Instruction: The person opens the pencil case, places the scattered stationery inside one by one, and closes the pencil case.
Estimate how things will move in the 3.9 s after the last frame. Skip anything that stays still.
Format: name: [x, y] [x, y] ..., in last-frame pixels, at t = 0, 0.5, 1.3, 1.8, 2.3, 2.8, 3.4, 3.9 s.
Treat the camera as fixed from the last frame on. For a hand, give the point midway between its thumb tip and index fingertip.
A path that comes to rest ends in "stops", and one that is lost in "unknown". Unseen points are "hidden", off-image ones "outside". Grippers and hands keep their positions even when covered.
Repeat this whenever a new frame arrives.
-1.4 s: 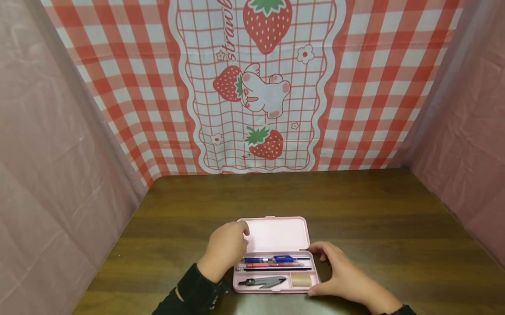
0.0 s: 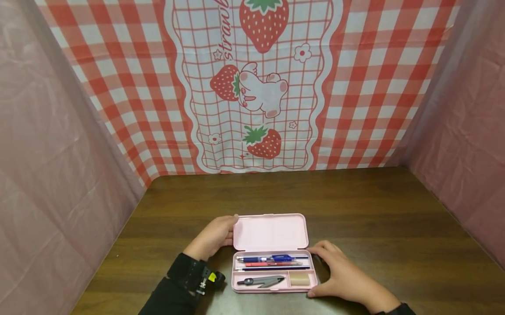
pink pencil case: [272, 257] [272, 258] [274, 259] [275, 262] [278, 268] stops
left hand: [244, 218] [249, 213] [254, 221] [261, 230] [268, 244] [276, 260] [280, 268] [279, 268]

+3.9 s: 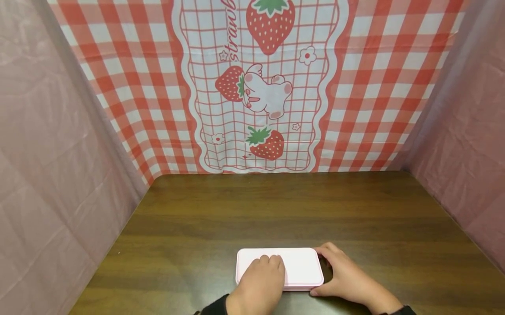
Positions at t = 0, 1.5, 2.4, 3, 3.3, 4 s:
pink pencil case: [280, 269] [278, 267] [273, 236] [271, 230] stops
left hand: [281, 268] [252, 265] [248, 237] [248, 229] [246, 228] [246, 225]
right hand: [313, 270] [311, 261] [303, 233] [304, 227] stops

